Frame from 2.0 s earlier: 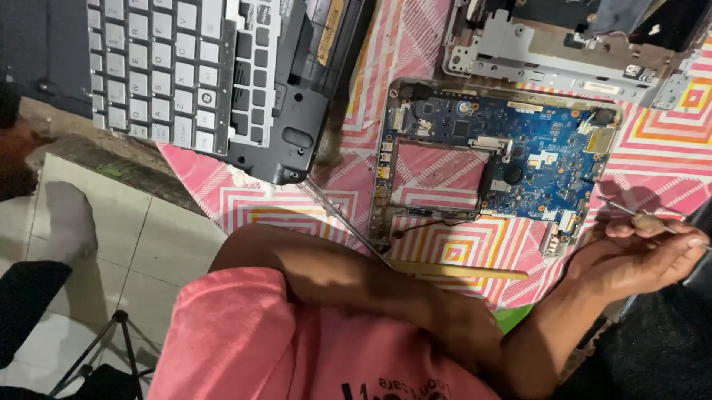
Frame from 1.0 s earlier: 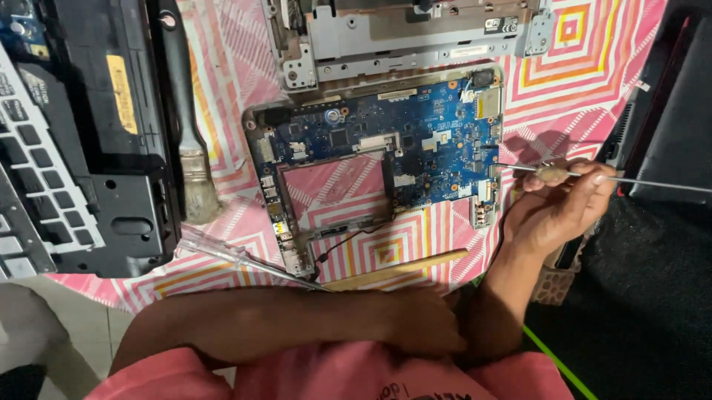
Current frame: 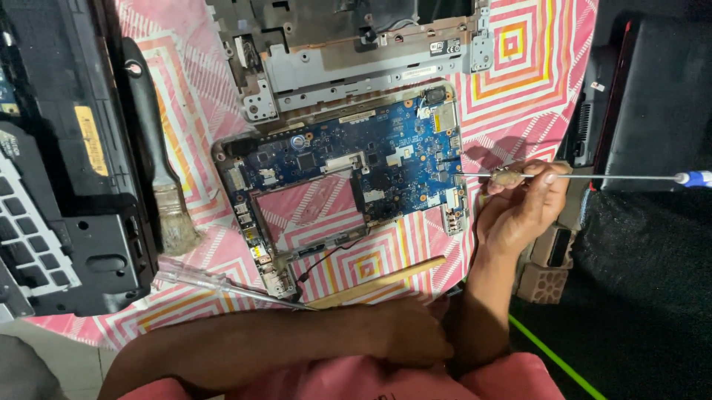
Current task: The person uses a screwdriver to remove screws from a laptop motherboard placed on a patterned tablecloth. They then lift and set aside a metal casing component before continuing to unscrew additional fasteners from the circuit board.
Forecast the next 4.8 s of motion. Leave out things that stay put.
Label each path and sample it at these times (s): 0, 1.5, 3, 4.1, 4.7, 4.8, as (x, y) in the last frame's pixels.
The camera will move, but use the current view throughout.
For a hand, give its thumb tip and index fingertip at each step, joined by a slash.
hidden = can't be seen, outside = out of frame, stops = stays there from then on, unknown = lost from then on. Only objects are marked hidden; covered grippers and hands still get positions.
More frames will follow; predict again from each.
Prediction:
long screwdriver with blue handle: (601, 177) (597, 185) (561, 116) (515, 180) (504, 180) (504, 183)
magnet with a cluster of screws: (507, 179) (497, 183) (453, 132) (392, 176) (383, 178) (382, 179)
left hand: (437, 357)/(436, 361) (428, 359)/(430, 355) stops
right hand: (548, 175)/(536, 176) (543, 179)/(523, 179) (514, 122)/(493, 122) (430, 180)/(425, 169) (417, 181)/(414, 169) (413, 182)/(411, 173)

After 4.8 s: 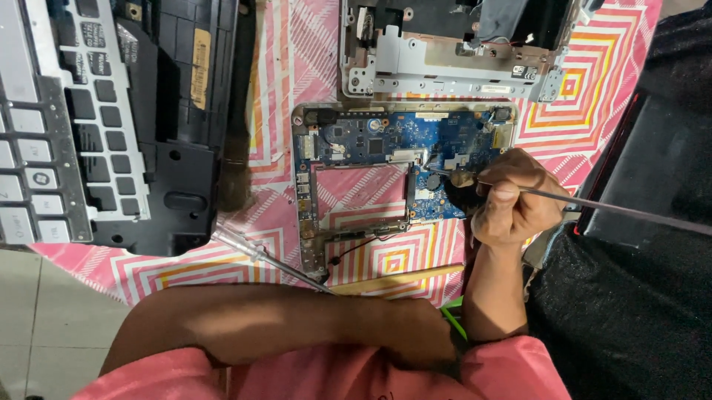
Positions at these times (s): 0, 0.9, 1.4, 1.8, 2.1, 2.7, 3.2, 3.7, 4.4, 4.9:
long screwdriver with blue handle: (595, 204) (595, 210) (602, 206) (671, 267) (664, 284) (644, 278) (637, 286) (632, 277) (628, 260) (633, 252)
magnet with a cluster of screws: (463, 178) (469, 180) (478, 182) (551, 242) (557, 267) (539, 279) (535, 285) (518, 286) (515, 283) (513, 279)
left hand: (434, 355)/(424, 356) (432, 359)/(422, 353) (436, 360)/(426, 355) (501, 339)/(495, 340) (502, 298)/(502, 275) (495, 283)/(482, 303) (510, 296)/(493, 308) (504, 280)/(527, 262) (507, 287)/(518, 269) (509, 291)/(510, 266)
right hand: (504, 186)/(489, 179) (510, 193)/(502, 191) (522, 190)/(510, 186) (626, 257)/(596, 251) (632, 276)/(590, 268) (605, 278)/(565, 274) (600, 280)/(562, 282) (570, 274)/(536, 281) (551, 267)/(524, 275) (559, 267)/(519, 269)

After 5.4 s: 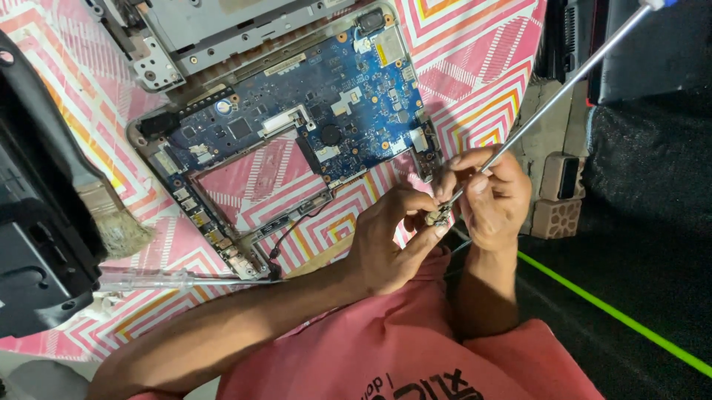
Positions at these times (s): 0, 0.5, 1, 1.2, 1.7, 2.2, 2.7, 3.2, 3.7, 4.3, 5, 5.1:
long screwdriver with blue handle: (556, 98) (537, 96) (521, 100) (533, 105) (554, 135) (553, 124) (555, 139) (532, 99) (529, 71) (537, 67) (534, 74) (534, 75)
silver and black laptop casing: (217, 22) (217, 22) (217, 22) (217, 22) (217, 22) (217, 22) (217, 22) (217, 22) (217, 22) (217, 22) outside outside
magnet with a cluster of screws: (438, 216) (436, 216) (435, 221) (439, 219) (433, 219) (432, 212) (430, 213) (432, 219) (457, 220) (467, 190) stops
left hand: (442, 225)/(433, 208) (442, 222)/(433, 207) (444, 230)/(445, 206) (444, 228)/(437, 210) (445, 233)/(433, 211) (421, 218)/(426, 220) (416, 215)/(425, 220) (418, 210)/(426, 225) (430, 215)/(443, 213) (420, 164)/(422, 154) outside outside
right hand: (478, 174)/(451, 163) (475, 169)/(454, 163) (473, 169)/(461, 170) (475, 169)/(468, 173) (479, 186)/(486, 183) (477, 180)/(480, 171) (475, 189)/(476, 183) (478, 168)/(459, 179) (495, 162)/(470, 174) (505, 130)/(487, 147) stops

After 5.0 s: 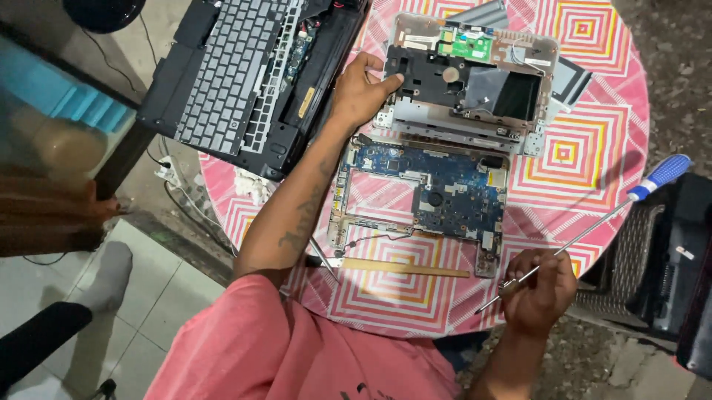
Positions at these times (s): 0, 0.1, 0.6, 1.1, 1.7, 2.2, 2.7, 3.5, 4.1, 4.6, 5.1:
silver and black laptop casing: (469, 84) (468, 83) (466, 79) outside outside outside outside (463, 7) (463, 60) (459, 70) (456, 75)
left hand: (400, 77)/(382, 70) (404, 77)/(384, 68) (404, 63)/(401, 58) outside outside outside outside (373, 5)/outside (386, 64)/(387, 44) (387, 67)/(387, 52) (382, 76)/(384, 59)

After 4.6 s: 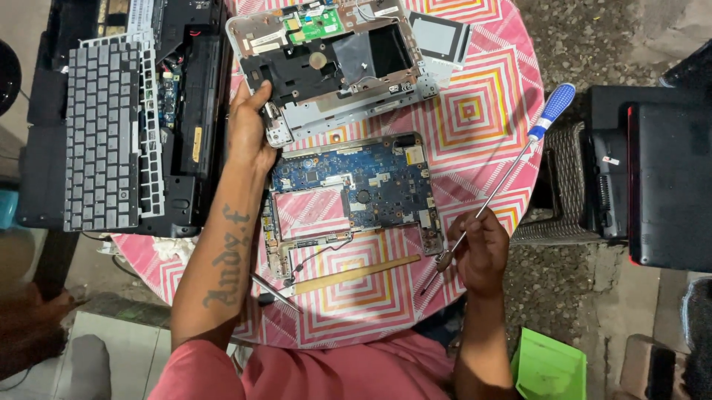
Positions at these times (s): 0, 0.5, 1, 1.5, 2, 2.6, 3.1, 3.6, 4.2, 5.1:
long screwdriver with blue handle: (503, 182) (500, 181) (497, 181) (488, 190) (502, 182) (497, 175) (506, 186) (489, 195) (472, 192) (466, 190)
silver and black laptop casing: (332, 67) (329, 74) (321, 74) (279, 98) stops
magnet with a cluster of screws: (444, 260) (443, 261) (440, 257) (438, 252) (445, 248) (429, 248) (428, 242) (402, 253) hidden hidden
left hand: (268, 82)/(263, 66) (265, 92)/(264, 73) (231, 82)/(242, 68) (236, 77)/(239, 52) (368, 218)/(372, 219) (373, 222)/(370, 223) (372, 231)/(381, 228) (376, 241)/(380, 232) (380, 243)/(381, 242) (380, 248)/(383, 246)
right hand: (478, 218)/(466, 227) (471, 220)/(464, 228) (470, 219)/(465, 233) (463, 218)/(460, 228) (478, 211)/(469, 217) (465, 213)/(456, 219) (470, 215)/(463, 221) (445, 225)/(439, 231) (424, 226)/(424, 234) (421, 227)/(422, 236)

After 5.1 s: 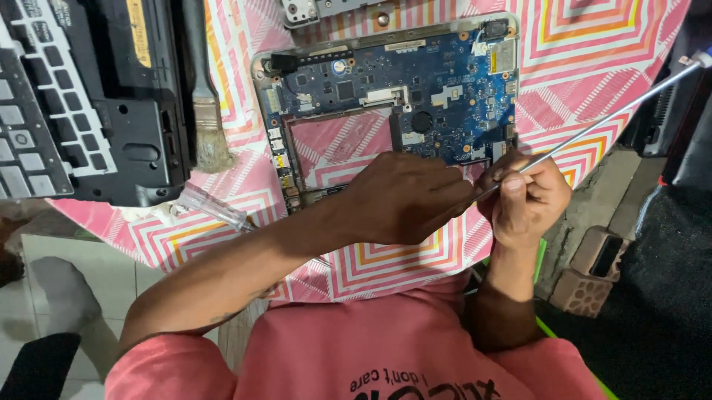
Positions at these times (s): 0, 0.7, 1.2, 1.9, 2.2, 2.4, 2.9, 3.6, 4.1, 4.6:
long screwdriver with blue handle: (595, 126) (582, 142) (595, 161) (608, 157) (613, 158) (623, 157) (619, 154) (624, 156) (626, 159) (623, 167)
magnet with a cluster of screws: hidden (462, 204) (468, 200) (463, 193) (466, 191) (465, 186) (468, 182) (470, 185) (467, 181) (498, 167)
left hand: (460, 204)/(466, 202) (464, 221)/(458, 196) (457, 203)/(448, 197) (463, 202)/(465, 181) (463, 196)/(465, 180) (454, 195)/(456, 178) (456, 193)/(459, 172) (453, 185)/(455, 182) (448, 178)/(457, 176) (442, 157)/(442, 153)
right hand: (514, 173)/(502, 179) (529, 173)/(517, 172) (526, 185)/(519, 181) (533, 174)/(527, 173) (534, 172)/(526, 170) (535, 171)/(525, 170) (539, 168)/(533, 169) (538, 169)/(531, 168) (544, 169)/(531, 168) (581, 170)/(563, 164)

